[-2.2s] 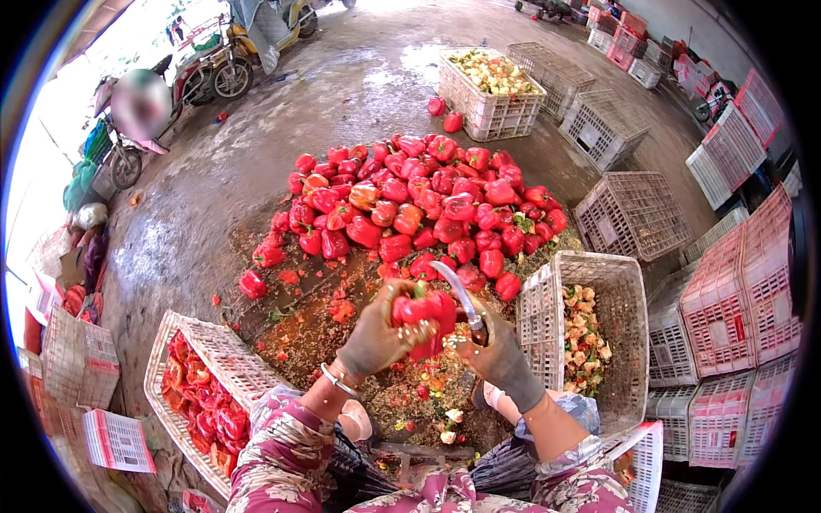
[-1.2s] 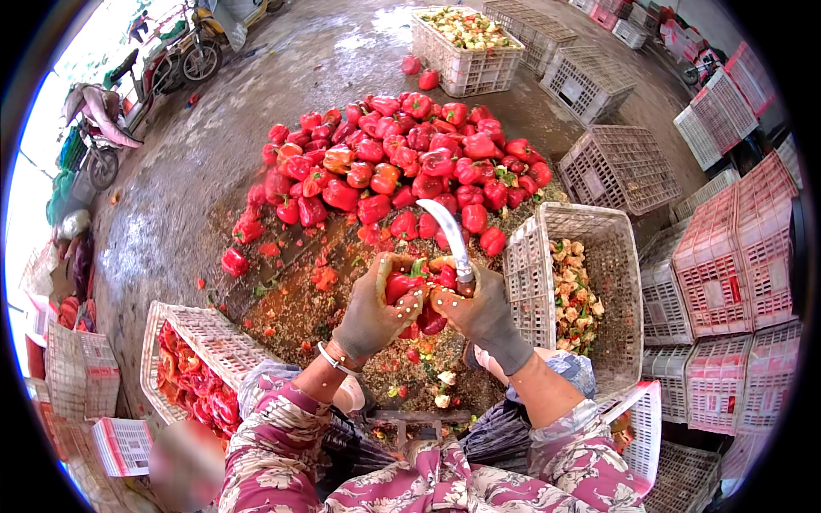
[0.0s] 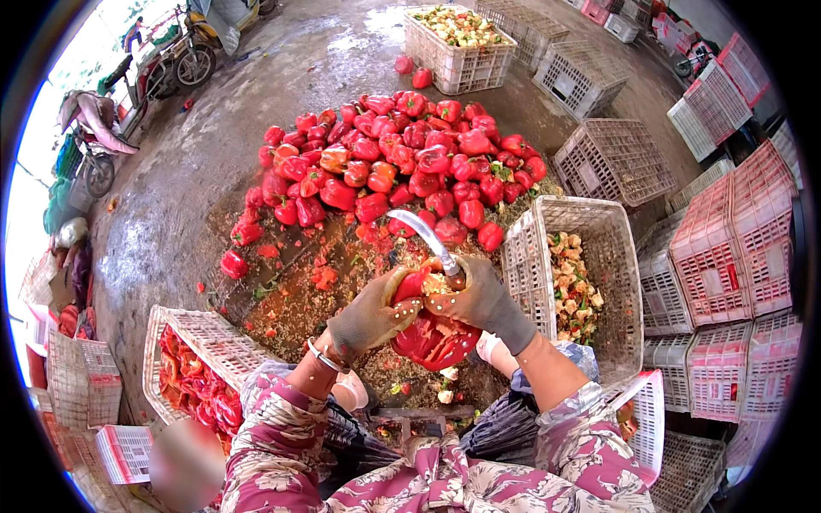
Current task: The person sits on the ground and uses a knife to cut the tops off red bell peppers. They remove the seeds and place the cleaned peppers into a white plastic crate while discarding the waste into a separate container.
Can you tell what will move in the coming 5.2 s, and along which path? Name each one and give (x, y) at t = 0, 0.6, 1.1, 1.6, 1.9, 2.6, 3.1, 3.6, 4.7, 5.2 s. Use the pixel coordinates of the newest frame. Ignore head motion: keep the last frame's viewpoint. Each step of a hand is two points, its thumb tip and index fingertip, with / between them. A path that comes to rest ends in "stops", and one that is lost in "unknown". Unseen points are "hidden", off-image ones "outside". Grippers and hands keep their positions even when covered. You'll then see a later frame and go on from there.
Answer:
curved knife: (432, 242) (589, 228) (429, 243) (459, 231) (427, 251) (452, 240) (411, 254) (421, 252) hidden hidden
red bell pepper: (431, 321) (414, 308) (425, 320) (394, 296) (390, 287) (384, 270) (389, 256) (404, 259) (212, 425) (246, 410)
left hand: (421, 307)/(420, 279) (405, 275)/(394, 251) (418, 295)/(415, 268) (379, 264)/(368, 244) (369, 254)/(364, 237) (346, 239)/(345, 225) (394, 272)/(383, 242) (398, 281)/(385, 249) (234, 444)/(217, 431) (265, 426)/(249, 422)
right hand: (425, 304)/(432, 265) (555, 242)/(567, 221) (428, 288)/(437, 270) (443, 284)/(449, 270) (417, 310)/(424, 277) (427, 294)/(433, 279) (411, 282)/(435, 252) (426, 277)/(440, 264) (561, 187)/(558, 180) (521, 189)/(515, 181)

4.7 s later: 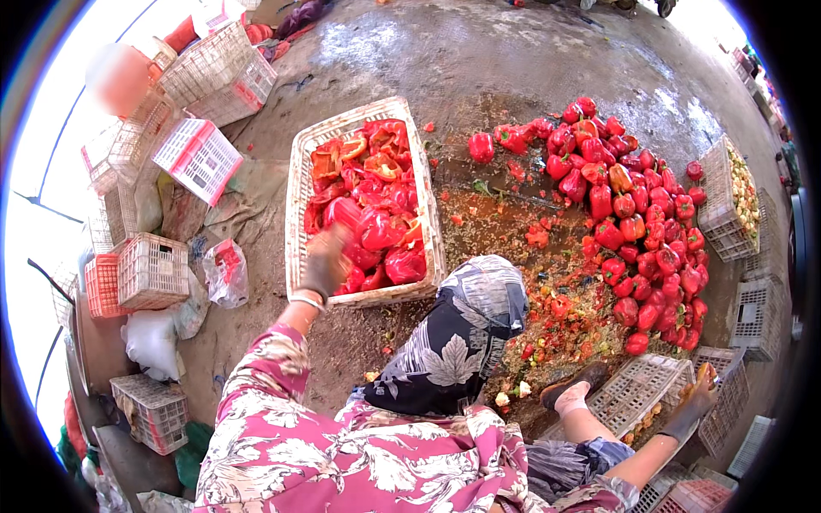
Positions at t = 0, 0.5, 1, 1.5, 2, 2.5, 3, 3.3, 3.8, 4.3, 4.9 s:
curved knife: hidden hidden (721, 371) (716, 394) (707, 401) (674, 355) (634, 330) (655, 341) (653, 317) (683, 330) (669, 322)
red bell pepper: (346, 224) (373, 242) hidden hidden hidden hidden hidden hidden hidden hidden hidden
red bell pepper: (616, 270) (616, 270) (616, 270) (616, 270) (616, 270) (617, 282) (642, 286) (632, 265) (633, 325) (640, 335) (635, 335)
left hand: (343, 257)/(344, 233) (373, 270)/(362, 252) (351, 269)/(351, 258) (521, 183)/(522, 177) (597, 277)/(614, 273) (624, 268)/(624, 273) (653, 261)/(656, 267) (640, 234)/(645, 243) (647, 312)/(645, 308) (662, 335)/(662, 312) (657, 344)/(655, 324)
right hand: (706, 372)/(708, 367) (702, 348)/(703, 339) (698, 363)/(696, 363) (692, 390)/(689, 387) (681, 387)/(674, 390) (657, 363)/(659, 359) (631, 346)/(647, 334) (644, 353)/(659, 342) (635, 342)/(663, 317) (654, 345)/(666, 326) (644, 344)/(660, 333)

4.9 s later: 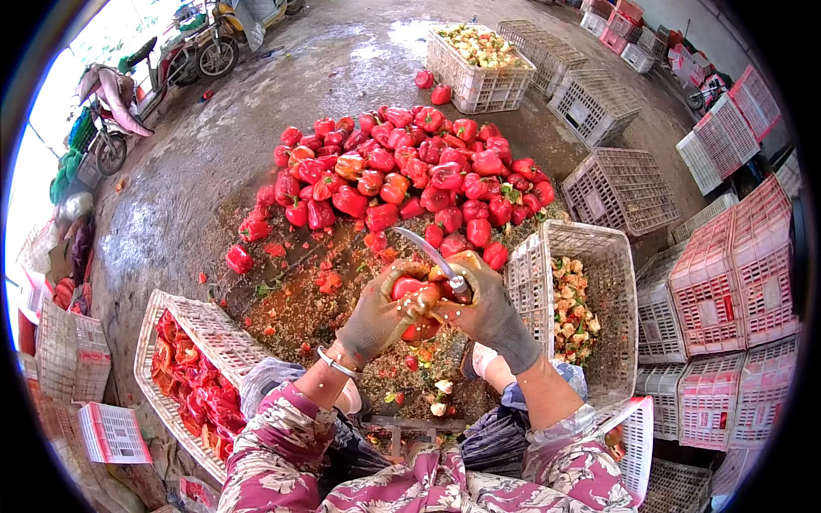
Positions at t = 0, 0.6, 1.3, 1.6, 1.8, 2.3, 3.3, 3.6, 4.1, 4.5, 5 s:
curved knife: (436, 259) (456, 270) (491, 254) (488, 252) (486, 257) (499, 227) (361, 283) (404, 283) (434, 269) (455, 262) (430, 296)
red bell pepper: (417, 305) (420, 312) (424, 301) (417, 297) (411, 289) (399, 256) (368, 304) (397, 322) (414, 323) (418, 332) (429, 327)
left hand: (431, 299)/(426, 276) (416, 290)/(427, 282) (410, 286)/(416, 263) (399, 270)/(406, 258) (382, 257)/(391, 255) (353, 236)/(347, 232) (385, 319)/(379, 281) (402, 339)/(411, 312) (417, 347)/(426, 315) (419, 338)/(427, 312) (427, 345)/(445, 317)
right hand: (431, 304)/(438, 277) (440, 312)/(450, 287) (443, 306)/(453, 289) (438, 301)/(451, 287) (434, 301)/(448, 286) (442, 270)/(459, 261) (389, 308)/(375, 268) (408, 325)/(414, 286) (429, 313)/(445, 281) (453, 287)/(463, 258) (438, 321)/(444, 294)

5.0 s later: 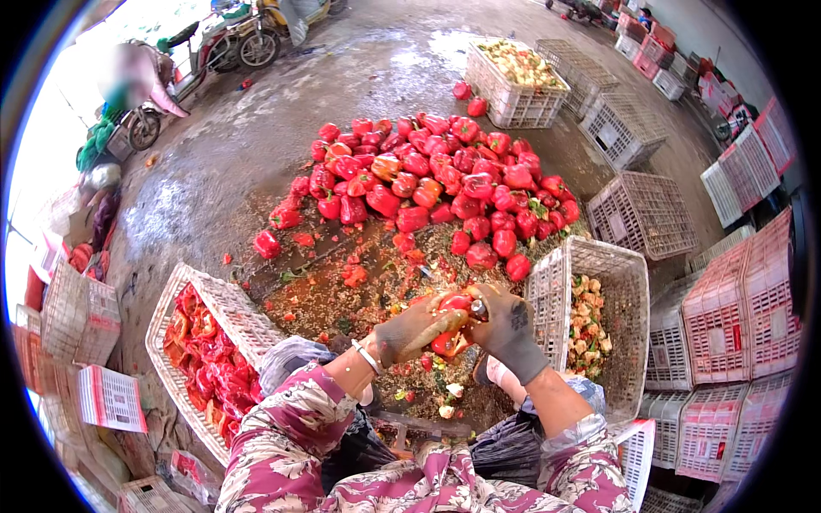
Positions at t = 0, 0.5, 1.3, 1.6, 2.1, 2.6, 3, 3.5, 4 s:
curved knife: (455, 292) (629, 263) (561, 254) (557, 253) (513, 259) (467, 254) (477, 241) (472, 245) (453, 265)
red bell pepper: (452, 322) (216, 318) hidden hidden hidden hidden hidden hidden hidden
red bell pepper: (382, 201) (382, 201) (382, 206) (379, 224) (403, 242) (427, 240) (435, 237) (419, 255) (437, 305)
left hand: (447, 340)/(468, 314) (230, 318)/(213, 299) (379, 205)/(382, 191) (381, 233)/(379, 216) (411, 247)/(390, 225) (444, 259)/(411, 218) (452, 255)/(408, 213) (434, 265)/(401, 225) (439, 314)/(434, 269)
right hand: (461, 317)/(469, 291) (617, 284)/(633, 276) (533, 281)/(528, 275) (528, 279)/(524, 274) (494, 289)/(496, 282) (462, 291)/(469, 272) (471, 279)/(473, 265) (452, 280)/(466, 246) (445, 316)/(458, 266)

